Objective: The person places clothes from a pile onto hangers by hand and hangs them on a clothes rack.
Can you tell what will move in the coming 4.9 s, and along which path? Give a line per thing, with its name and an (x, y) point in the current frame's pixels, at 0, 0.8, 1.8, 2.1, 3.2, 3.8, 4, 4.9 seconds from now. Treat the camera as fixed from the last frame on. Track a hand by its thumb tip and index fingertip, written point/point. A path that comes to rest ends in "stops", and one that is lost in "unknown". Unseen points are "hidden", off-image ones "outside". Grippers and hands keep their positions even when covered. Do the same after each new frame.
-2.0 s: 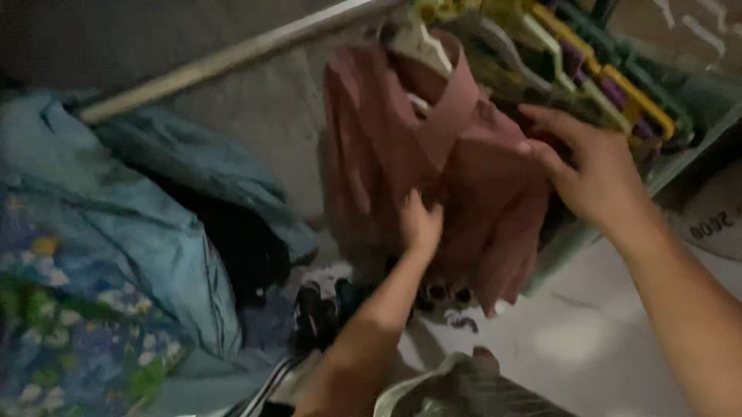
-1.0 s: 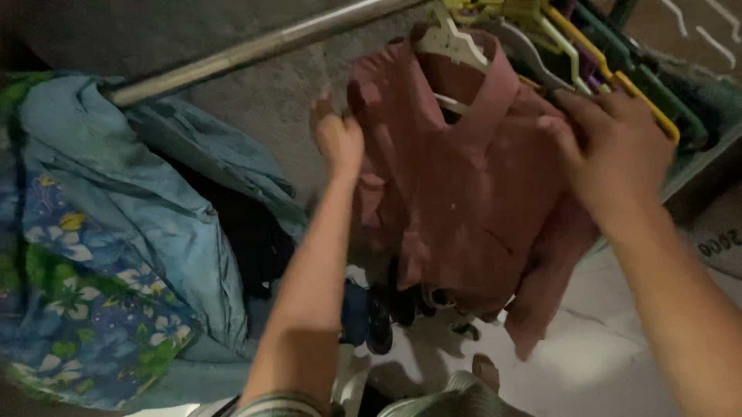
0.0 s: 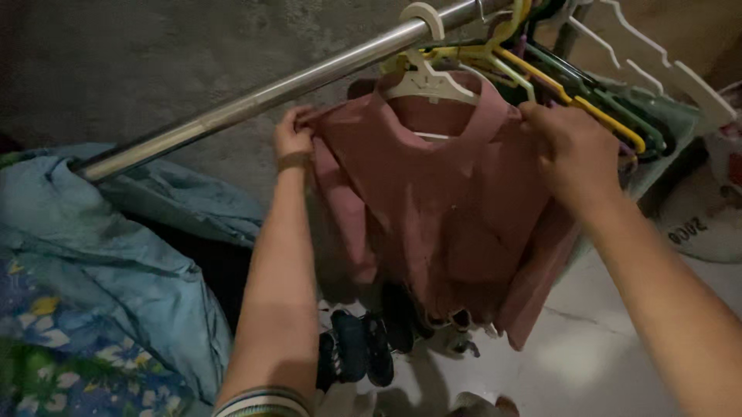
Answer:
dusty pink collared shirt on white hanger: (438, 203) (511, 238) hidden hidden hidden hidden hidden (702, 222)
left hand: (313, 126)/(317, 111) (383, 149)/(362, 133) outside outside outside outside outside (459, 352)/(448, 326)
right hand: (546, 144)/(522, 109) (531, 180)/(545, 132) outside outside outside outside outside (637, 252)/(602, 217)

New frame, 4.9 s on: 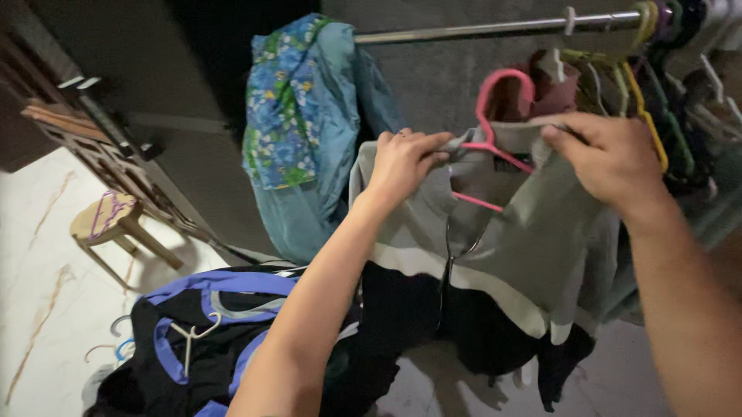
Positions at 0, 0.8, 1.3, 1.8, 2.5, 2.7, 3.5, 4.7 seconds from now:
grey, white and black jacket on pink hanger: (475, 255) (481, 238) (503, 193) (510, 159) (553, 198) (560, 185) (580, 198) hidden
black and blue zip jacket on white hanger: (220, 336) (220, 336) (220, 336) (220, 336) (220, 336) (220, 336) (220, 336) (232, 323)
left hand: (444, 155)/(447, 137) (476, 141)/(455, 120) (517, 102)/(503, 95) (545, 74)/(538, 69) (593, 101)/(582, 92) (585, 103)/(570, 93) (443, 160)/(455, 146) (199, 354)/(168, 335)
right hand: (548, 137)/(547, 123) (506, 160)/(504, 163) (528, 116)/(537, 116) (544, 95)/(544, 96) (598, 124)/(612, 115) (576, 123)/(607, 110) (475, 176)/(490, 150) (184, 318)/(190, 302)

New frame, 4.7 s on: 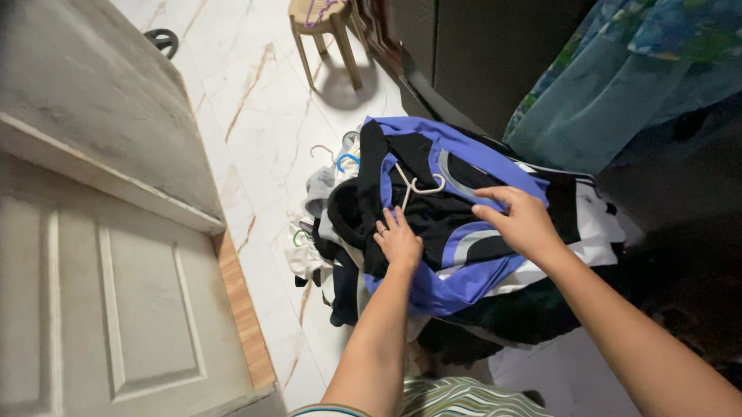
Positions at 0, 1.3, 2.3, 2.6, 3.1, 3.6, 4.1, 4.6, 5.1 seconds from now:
black and blue zip jacket on white hanger: (446, 220) (381, 183) (407, 194) (397, 185) (390, 183) (383, 187) (395, 199) (393, 200) (403, 205)
left hand: (414, 236)/(394, 206) (311, 161)/(310, 138) (343, 179)/(333, 171) (387, 220)/(384, 219) (389, 215)/(377, 209) (388, 204)/(382, 208) (409, 234)/(407, 243) (339, 197)/(331, 198) (354, 222)/(350, 219)
right hand: (477, 212)/(478, 195) (388, 119)/(395, 74) (414, 166)/(407, 160) (396, 205)/(396, 201) (393, 202)/(393, 203) (383, 192)/(391, 201) (382, 172)/(382, 177) (393, 161)/(397, 165) (405, 165)/(391, 143)

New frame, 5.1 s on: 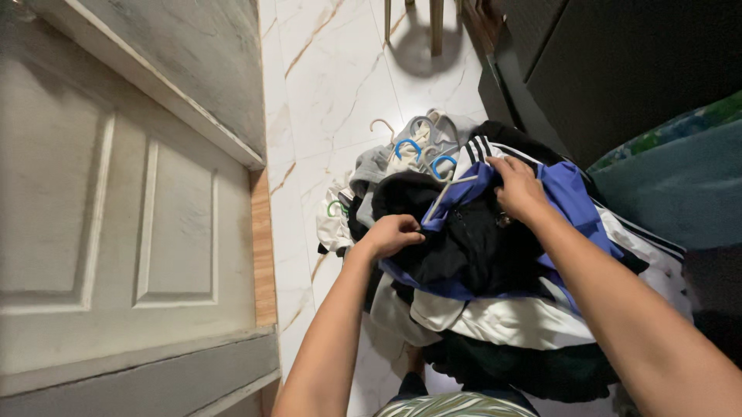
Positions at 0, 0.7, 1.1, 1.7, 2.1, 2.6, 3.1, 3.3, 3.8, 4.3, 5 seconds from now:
black and blue zip jacket on white hanger: (481, 237) (532, 237) (636, 252) outside outside outside outside outside outside outside outside
left hand: (421, 238)/(415, 231) (473, 197)/(466, 180) (669, 175)/(663, 143) outside outside outside outside outside unknown
right hand: (499, 190)/(492, 160) (618, 173)/(624, 163) outside outside unknown

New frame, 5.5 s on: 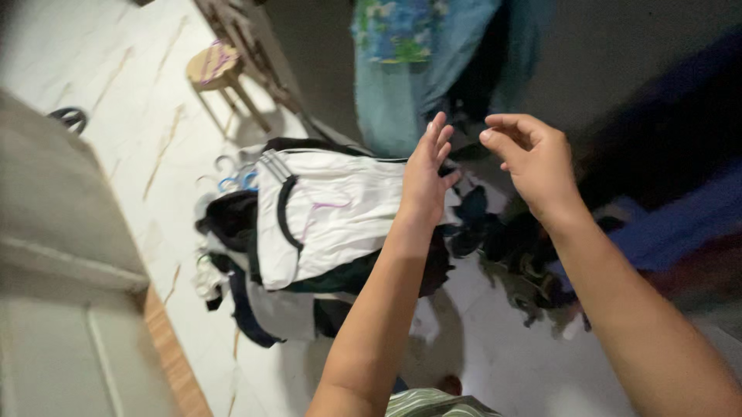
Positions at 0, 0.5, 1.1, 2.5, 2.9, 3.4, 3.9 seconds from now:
white black-striped shirt on purple hanger: (336, 214) (336, 214) (346, 209) (250, 204) (276, 191) (331, 188) (429, 172)
left hand: (431, 127)/(440, 116) (320, 164)/(327, 157) (317, 232)/(307, 224) (123, 198)/(120, 180) (175, 162)/(172, 157) (265, 128)/(261, 117) (427, 148)/(407, 107)
right hand: (485, 133)/(487, 120) (343, 168)/(345, 162) (305, 178)/(308, 174) (202, 127)/(215, 117) (281, 110)/(297, 106) (384, 121)/(398, 123) (526, 123)/(537, 136)

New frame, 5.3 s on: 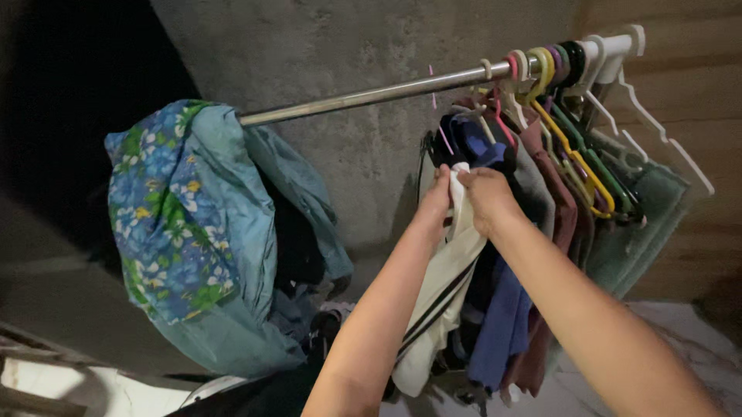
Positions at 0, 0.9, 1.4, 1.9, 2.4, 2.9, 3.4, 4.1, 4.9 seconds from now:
white black-striped shirt on purple hanger: (441, 278) (467, 279) (486, 324) stops
dark green sweatshirt on blue hanger: (261, 396) (261, 396) (261, 396) (261, 396) (261, 396) (261, 396) outside outside outside
left hand: (444, 166)/(453, 169) (468, 190)/(458, 180) (461, 247)/(452, 227) (308, 375)/(301, 331) outside outside outside outside outside
right hand: (459, 170)/(456, 177) (481, 200)/(480, 200) (498, 269)/(503, 238) (388, 373)/(380, 345) outside outside outside outside (198, 401)/(221, 387)

